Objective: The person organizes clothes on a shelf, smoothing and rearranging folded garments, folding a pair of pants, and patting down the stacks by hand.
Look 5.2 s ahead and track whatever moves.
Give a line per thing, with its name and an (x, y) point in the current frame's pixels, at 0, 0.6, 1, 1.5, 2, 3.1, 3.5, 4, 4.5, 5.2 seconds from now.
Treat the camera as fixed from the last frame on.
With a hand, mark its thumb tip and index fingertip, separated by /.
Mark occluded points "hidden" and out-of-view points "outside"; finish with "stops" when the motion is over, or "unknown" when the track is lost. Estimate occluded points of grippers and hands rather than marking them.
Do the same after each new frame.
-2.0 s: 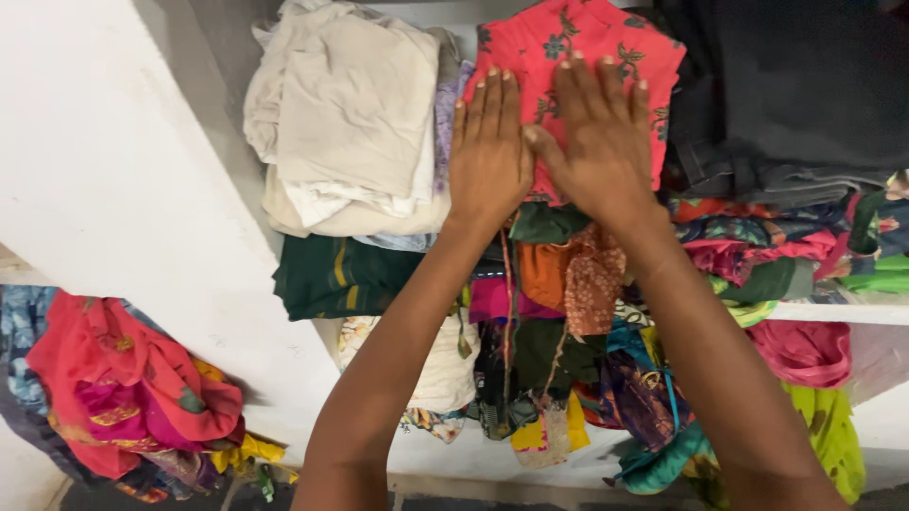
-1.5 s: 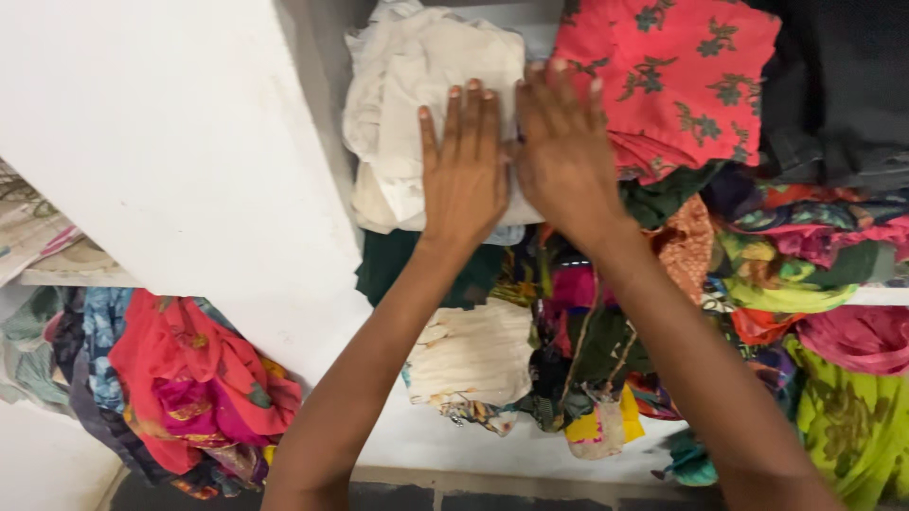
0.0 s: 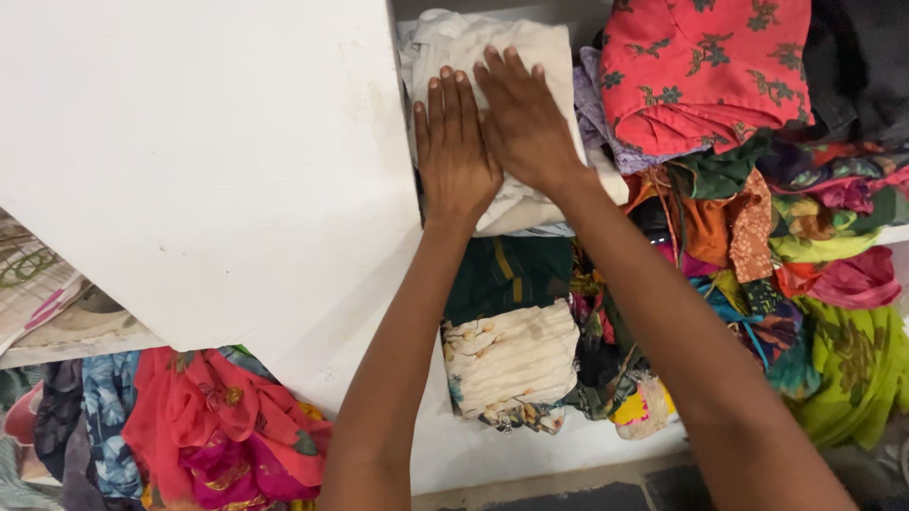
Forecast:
off-white folded garment: (490, 92) (490, 92) (490, 92) (490, 92) (490, 92) (483, 94) (486, 90) (485, 59) (483, 62) (487, 105)
left hand: (487, 126)/(460, 77) (475, 128)/(451, 79) (472, 130)/(445, 81) (471, 131)/(459, 81) (513, 193)/(463, 116) (497, 208)/(463, 126) (492, 221)/(465, 138) (473, 209)/(484, 160) (484, 209)/(512, 170) (484, 239)/(497, 206)
right hand: (489, 112)/(481, 58) (488, 108)/(530, 52) (490, 131)/(513, 73) (484, 133)/(491, 73) (513, 182)/(494, 121) (500, 192)/(495, 113) (509, 136)/(495, 94) (526, 80)/(536, 45) (549, 72)/(536, 21) (504, 117)/(500, 69)

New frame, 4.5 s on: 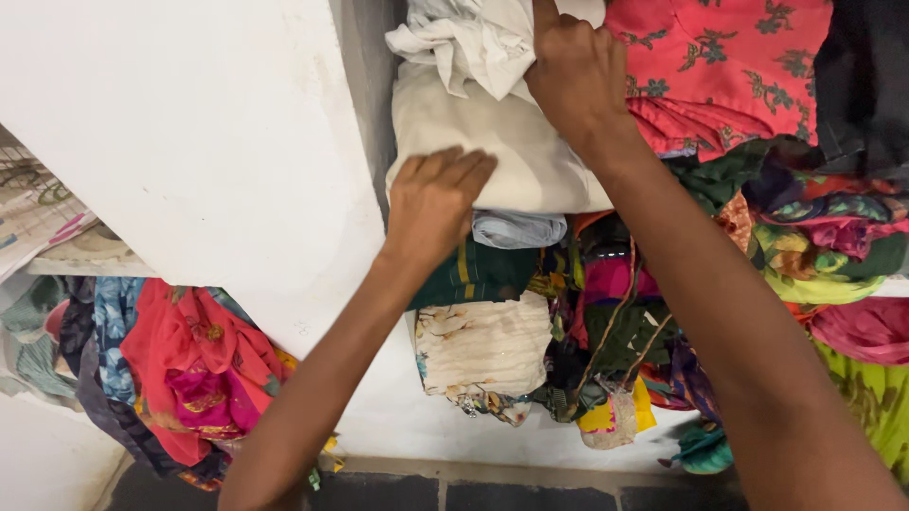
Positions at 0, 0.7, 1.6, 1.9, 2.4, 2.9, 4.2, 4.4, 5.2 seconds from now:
off-white folded garment: (476, 35) (465, 84) (484, 89) stops
red floral garment: (721, 74) (721, 74) (721, 74) (721, 74) (734, 13) (780, 3) (720, 15) (743, 20) (774, 43)
lavender patterned garment: (575, 123) (575, 123) (575, 123) (575, 123) (660, 81) (668, 43) (633, 68) (626, 88) (603, 76)
left hand: (456, 194)/(487, 157) (456, 225)/(472, 193) (534, 179)/(495, 96) (568, 161)/(515, 86) (661, 180)/(630, 88) (620, 164)/(644, 113) (685, 140)/(710, 111) (671, 160)/(686, 134) (696, 109)/(701, 53)
right hand: (552, 55)/outside (488, 99)/(493, 45) (505, 119)/(518, 36) (624, 190)/(651, 53) (740, 88)/(753, 33) (796, 45)/outside (743, 50)/outside (739, 69)/(730, 21) (768, 75)/(742, 59)

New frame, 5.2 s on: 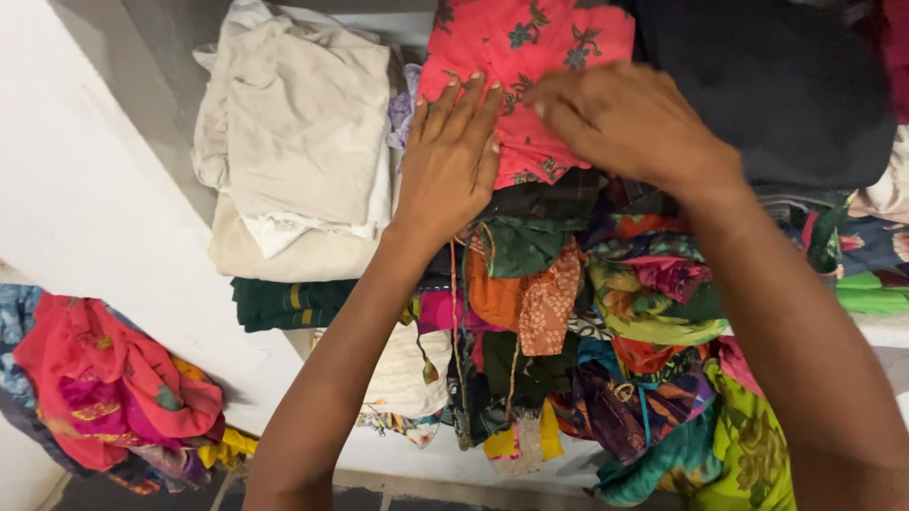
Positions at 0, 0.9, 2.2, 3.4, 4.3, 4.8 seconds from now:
black folded pants: (760, 97) (760, 97) (737, 71) (744, 53) (775, 110) (771, 93)
left hand: (492, 140)/(494, 87) (501, 135)/(489, 82) (628, 165)/(628, 156) (672, 149)/(671, 140) (648, 229)/(649, 218) (649, 221)/(652, 213)
right hand: (542, 111)/(545, 91) (597, 162)/(603, 110) (783, 122)/(835, 75) (839, 93)/(866, 35) (702, 213)/(756, 117) (713, 163)/(737, 90)

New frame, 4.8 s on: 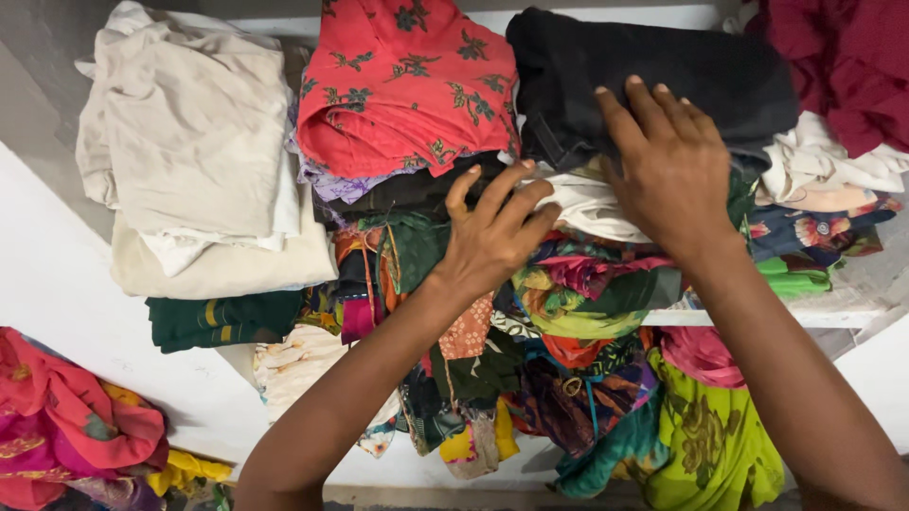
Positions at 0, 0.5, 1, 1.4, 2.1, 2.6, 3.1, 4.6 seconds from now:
left hand: (551, 217)/(551, 209) (575, 226)/(558, 195) (639, 195)/(621, 83) (628, 203)/(595, 93) (595, 205)/(603, 112) (423, 122)/(400, 64) (414, 159)/(392, 103) (417, 102)/(416, 53)
right hand: (605, 157)/(611, 87) (625, 135)/(637, 82) (607, 94)/(599, 46) (599, 107)/(598, 51) (601, 192)/(624, 123) (488, 182)/(520, 89) (387, 192)/(407, 120) (427, 145)/(427, 96)

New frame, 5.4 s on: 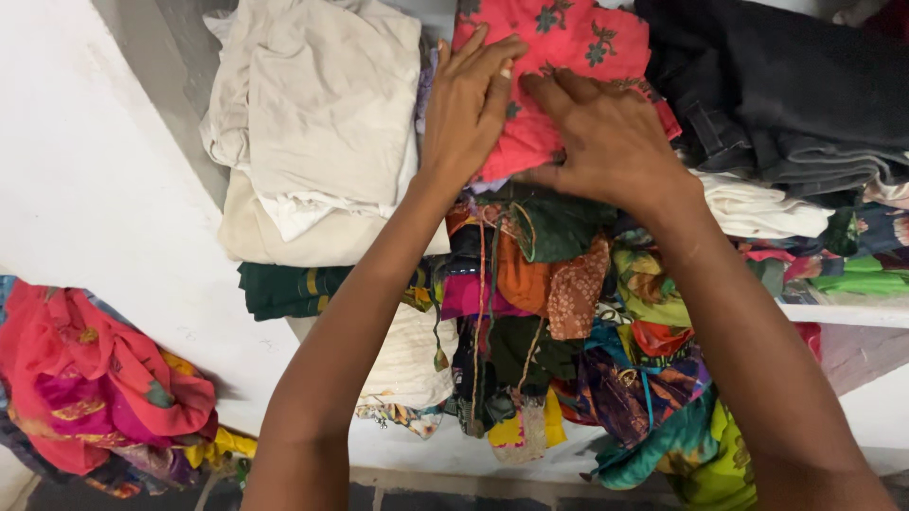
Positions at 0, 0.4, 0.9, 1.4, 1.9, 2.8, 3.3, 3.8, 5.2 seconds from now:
red floral garment: (554, 74) (554, 26) (559, 51) (561, 52) (649, 13) (552, 49) (549, 55) (641, 12) (630, 35)
lavender patterned garment: (426, 92) (526, 89) (499, 113) (505, 106) (555, 34) (500, 96) (479, 100) (621, 27) (565, 55)
dark plaid folded shirt: (552, 171) (552, 171) (552, 171) (552, 171) (552, 171) (552, 171) (552, 171) (535, 64) (538, 112)
left hand: (503, 67)/(520, 50) (500, 152)/(490, 103) (474, 181)/(476, 121) (482, 104)/(464, 97) (516, 190)/(519, 117) (472, 143)/(481, 118) (473, 143)/(440, 96) (469, 127)/(423, 62) (502, 63)/(458, 31)
right hand: (527, 185)/(533, 81) (600, 82)/(592, 34) (584, 102)/(575, 20) (506, 169)/(533, 44) (641, 41)/(651, 6) (559, 148)/(542, 28) (527, 123)/(502, 43) (604, 57)/outside (617, 112)/(622, 104)

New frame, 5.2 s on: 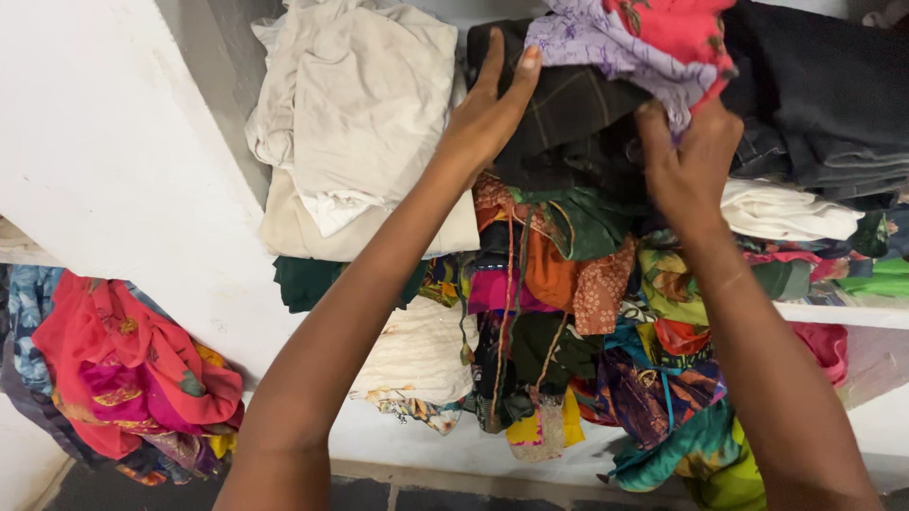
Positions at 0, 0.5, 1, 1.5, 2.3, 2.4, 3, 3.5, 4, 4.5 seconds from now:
red floral garment: (679, 31) (715, 71) (737, 57) (725, 51) (570, 105) (575, 110) (575, 110) (575, 110) (575, 110) hidden
lavender patterned garment: (618, 50) (654, 90) (656, 82) (633, 79) (499, 178) stops
dark plaid folded shirt: (568, 111) (576, 135) (565, 113) (548, 108) (388, 69) (408, 76) (449, 85) (550, 86) (618, 87) (605, 97)
left hand: (536, 60)/(489, 28) (610, 87)/outside (610, 143)/(495, 8) (533, 113)/(470, 20) (271, 27)/(297, 19) (311, 41)/(308, 13) (361, 53)/(345, 20) (446, 84)/(432, 47) (530, 103)/(484, 9) (558, 100)/(565, 38)
right hand: (652, 112)/(656, 104) (677, 178)/(682, 113) (680, 136)/(711, 98) (686, 132)/(716, 100) (567, 188)/(540, 144) (536, 204)/(525, 128) (582, 167)/(556, 103) (737, 89)/(634, 26) (663, 125)/(777, 71) (650, 70)/(656, 32)

